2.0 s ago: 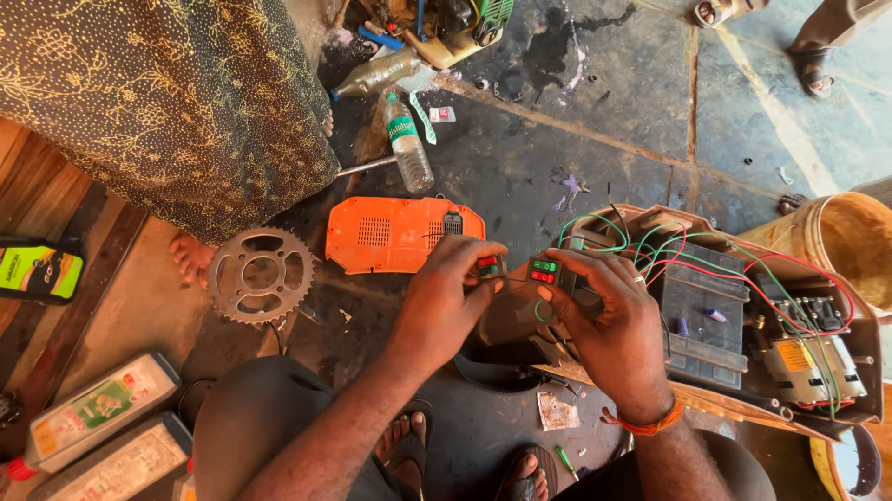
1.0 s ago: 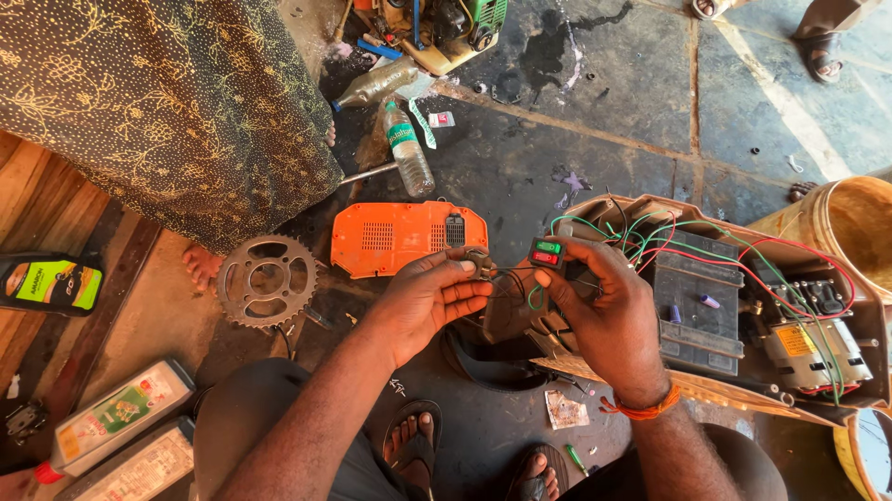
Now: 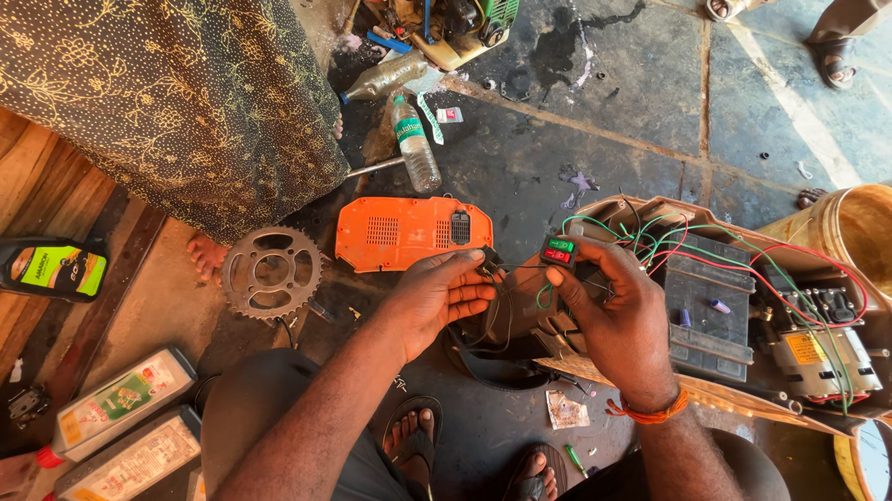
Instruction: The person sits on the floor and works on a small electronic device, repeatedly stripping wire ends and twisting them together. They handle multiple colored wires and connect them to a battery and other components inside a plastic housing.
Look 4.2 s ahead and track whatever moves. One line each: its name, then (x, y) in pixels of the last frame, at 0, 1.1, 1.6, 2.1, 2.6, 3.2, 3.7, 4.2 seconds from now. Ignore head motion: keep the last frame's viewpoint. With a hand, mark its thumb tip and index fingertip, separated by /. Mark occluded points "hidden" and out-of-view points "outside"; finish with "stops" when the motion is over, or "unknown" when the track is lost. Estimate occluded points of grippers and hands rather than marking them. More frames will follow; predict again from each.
green and red rocker switch: (559, 250) (545, 265) (525, 271) (508, 280) (507, 278) (497, 285) stops
small black switch with red button: (489, 260) (484, 273) (497, 305) hidden hidden hidden hidden hidden
looped green switch wire: (587, 218) (590, 215) (580, 220) (567, 218) (516, 242) (486, 271) (487, 272) (533, 264)
left hand: (476, 254)/(488, 263) (485, 288)/(492, 260) (496, 322)/(503, 293) (493, 270)/(494, 257) (523, 250)/(535, 258) (516, 253)/(523, 251) (507, 254)/(515, 251) (508, 259)/(513, 260)
right hand: (553, 276)/(563, 244) (544, 289)/(555, 247) (535, 294)/(544, 254) (526, 298)/(527, 259) (542, 313)/(552, 273) (723, 260)/(730, 250) (718, 261)/(724, 249) (716, 270)/(717, 260)

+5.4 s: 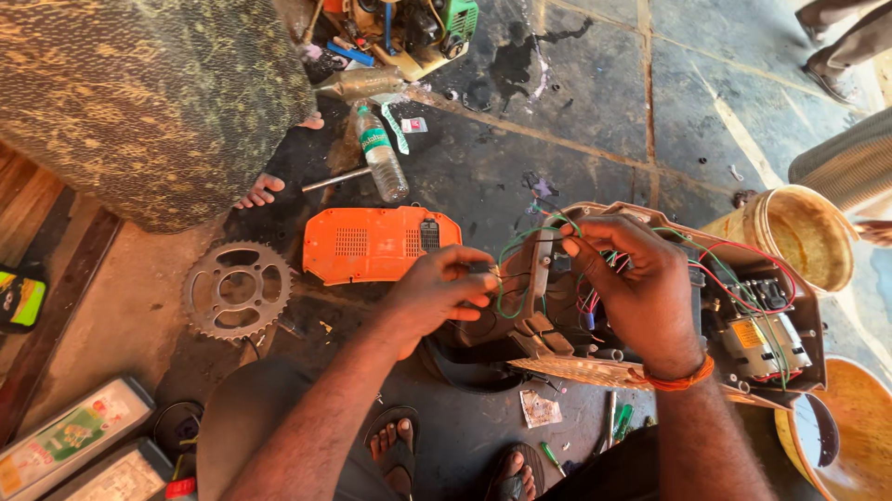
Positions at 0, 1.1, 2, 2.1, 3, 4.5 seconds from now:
green and red rocker switch: (485, 276) (467, 248) (479, 245) (487, 248) (479, 255) (488, 254)
looped green switch wire: (523, 237) (517, 232) (533, 227) stops
left hand: (490, 279)/(490, 267) (450, 242)/(477, 240) (499, 264)/(490, 225) (507, 264)/(498, 227) (466, 250)/(480, 250) (486, 260)/(489, 248)
right hand: (571, 251)/(574, 232) (565, 270)/(567, 247) (593, 262)/(594, 245) (595, 258)/(595, 242) (585, 262)/(585, 245) (584, 258)/(588, 244)

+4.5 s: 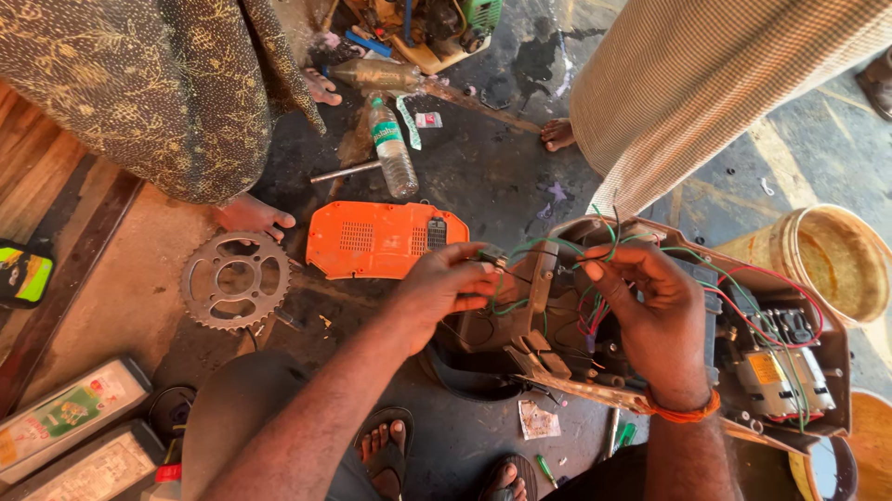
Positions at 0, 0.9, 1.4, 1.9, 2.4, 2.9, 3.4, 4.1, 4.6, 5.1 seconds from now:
green and red rocker switch: (491, 260) (471, 255) (478, 266) (478, 274) (487, 268) (489, 267) (491, 263) (497, 257) hidden hidden
looped green switch wire: (544, 241) (518, 243) (525, 240) (515, 244) (528, 232) (530, 233) (525, 214) (518, 216) (492, 241) (492, 241)
green wire with stripped end: hidden hidden hidden hidden hidden hidden (570, 295) (599, 295) (628, 303) (628, 301)
left hand: (488, 267)/(493, 253) (469, 261)/(466, 256) (473, 269)/(478, 270) (475, 278)/(481, 278) (484, 272)/(488, 275) (485, 270)/(486, 269) (490, 266)/(489, 265) (493, 265)/(487, 267) (620, 311)/(633, 288) (611, 302)/(623, 293)
right hand: (590, 273)/(595, 258) (595, 282)/(603, 260) (562, 368)/(574, 349) (602, 347)/(615, 336) (549, 344)/(551, 322) (551, 321)/(559, 312) (612, 304)/(609, 298) (641, 325)/(638, 310) (638, 316)/(641, 301) (666, 344)/(657, 331)

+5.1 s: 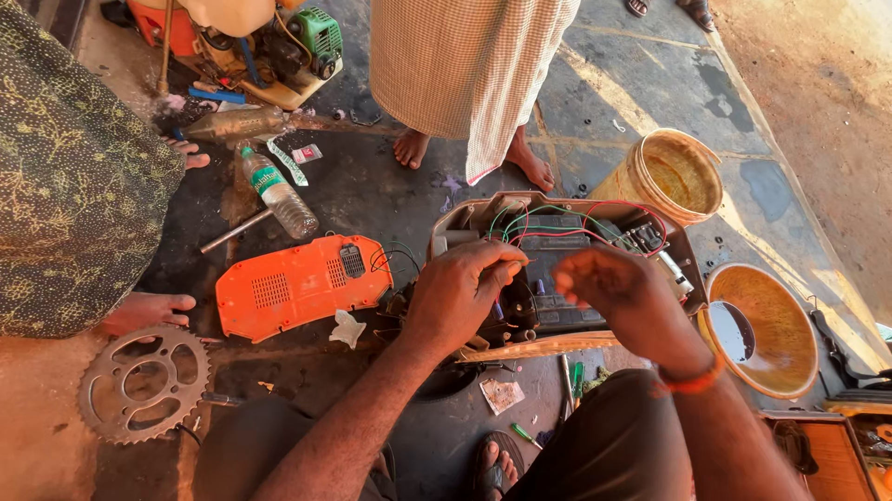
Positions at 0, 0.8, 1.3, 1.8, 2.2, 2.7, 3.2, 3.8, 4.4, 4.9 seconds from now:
green wire with stripped end: (525, 263) (505, 244) (526, 266) (536, 271) (540, 275) (544, 281) (548, 284) (525, 289) (541, 284) (544, 285)
left hand: (512, 269)/(519, 257) (493, 245)/(503, 241) (520, 273)/(521, 264) (530, 279)/(529, 266) (539, 285)/(537, 266) (541, 289)/(538, 277) (539, 290)/(536, 279) (518, 295)/(518, 282) (534, 291)/(532, 279) (536, 289)/(533, 277)
right hand: (569, 287)/(560, 278) (466, 453)/(465, 447) (547, 362)/(548, 335) (555, 315)/(549, 299) (555, 291)/(551, 278) (557, 293)/(559, 280) (579, 273)/(567, 271) (541, 306)/(543, 295) (551, 308)/(552, 279) (557, 297)/(567, 274)

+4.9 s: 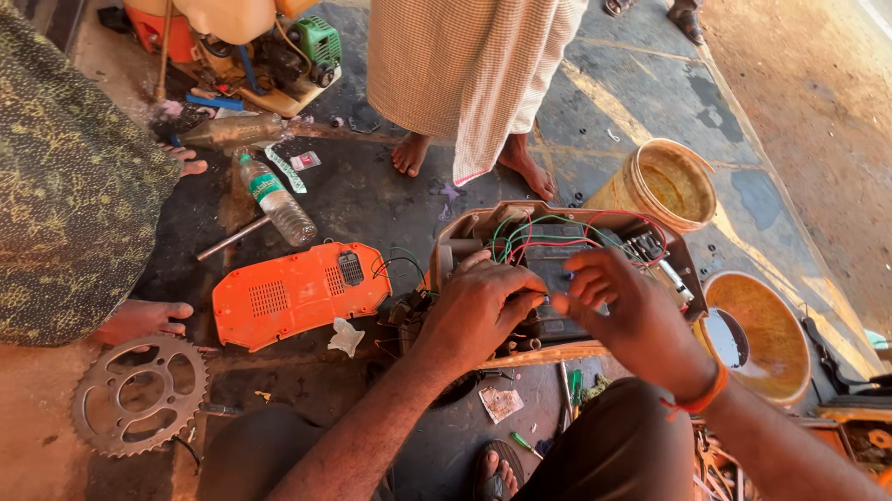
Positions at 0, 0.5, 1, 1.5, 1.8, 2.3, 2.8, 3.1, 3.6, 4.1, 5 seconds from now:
green and red rocker switch: hidden hidden hidden hidden hidden hidden hidden hidden (427, 300) (409, 288) (408, 306)
looped green switch wire: (400, 257) (400, 257) (400, 257) (400, 257) (400, 257) hidden hidden hidden (405, 270) (385, 250) (367, 282)
green wire with stripped end: (548, 295) (548, 296) (550, 296) (550, 296) (551, 298) (544, 295) (529, 292) (520, 291) (519, 296) (511, 320) (509, 324)
left hand: (540, 299)/(537, 287) (541, 303)/(539, 290) (543, 305)/(539, 291) (541, 303)/(540, 290) (543, 304)/(540, 290) (534, 301)/(534, 289) (518, 286)/(512, 277) (380, 225)/(379, 228) (433, 313)/(427, 294) (422, 300)/(400, 282) (424, 314)/(405, 289)
right hand: (561, 307)/(570, 284) (558, 308)/(551, 297) (567, 307)/(560, 303) (568, 309)/(567, 287) (560, 305)/(559, 298) (568, 320)/(555, 294) (559, 297)/(560, 283) (559, 294)/(561, 279) (560, 300)/(566, 265) (554, 298)/(560, 272) (543, 332)/(539, 298)

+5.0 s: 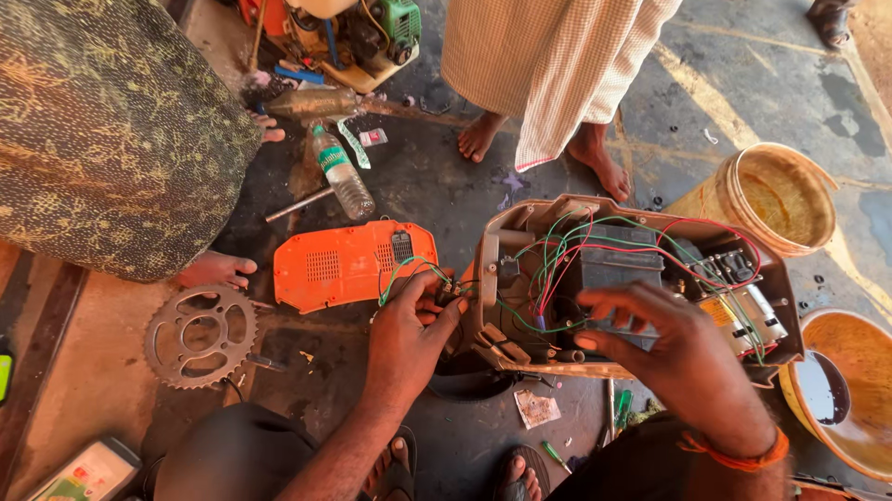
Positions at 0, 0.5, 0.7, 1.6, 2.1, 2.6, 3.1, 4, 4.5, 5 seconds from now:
looped green switch wire: (410, 262) (411, 280) (420, 287) (428, 277) (425, 275) (424, 270) (423, 277) (429, 274) (444, 249) hidden
green wire with stripped end: (551, 328) (549, 272) (552, 270) (573, 302) (573, 302) (561, 306) (564, 289) (565, 288) (578, 272) hidden
left hand: (463, 303)/(448, 275) (463, 307)/(446, 282) (465, 309)/(449, 276) (478, 312)/(460, 289) (475, 310)/(460, 291) (476, 303)/(462, 286) (469, 303)/(458, 272) (471, 301)/(454, 294) (574, 286)/(567, 255) (560, 275)/(561, 264)
right hand: (588, 344)/(589, 306) (606, 268)/(618, 258) (612, 262)/(625, 256) (631, 268)/(633, 258) (615, 253)/(612, 230) (601, 305)/(598, 284) (625, 299)/(625, 283) (619, 297)/(618, 278) (600, 285)/(603, 262) (600, 282)/(667, 225)

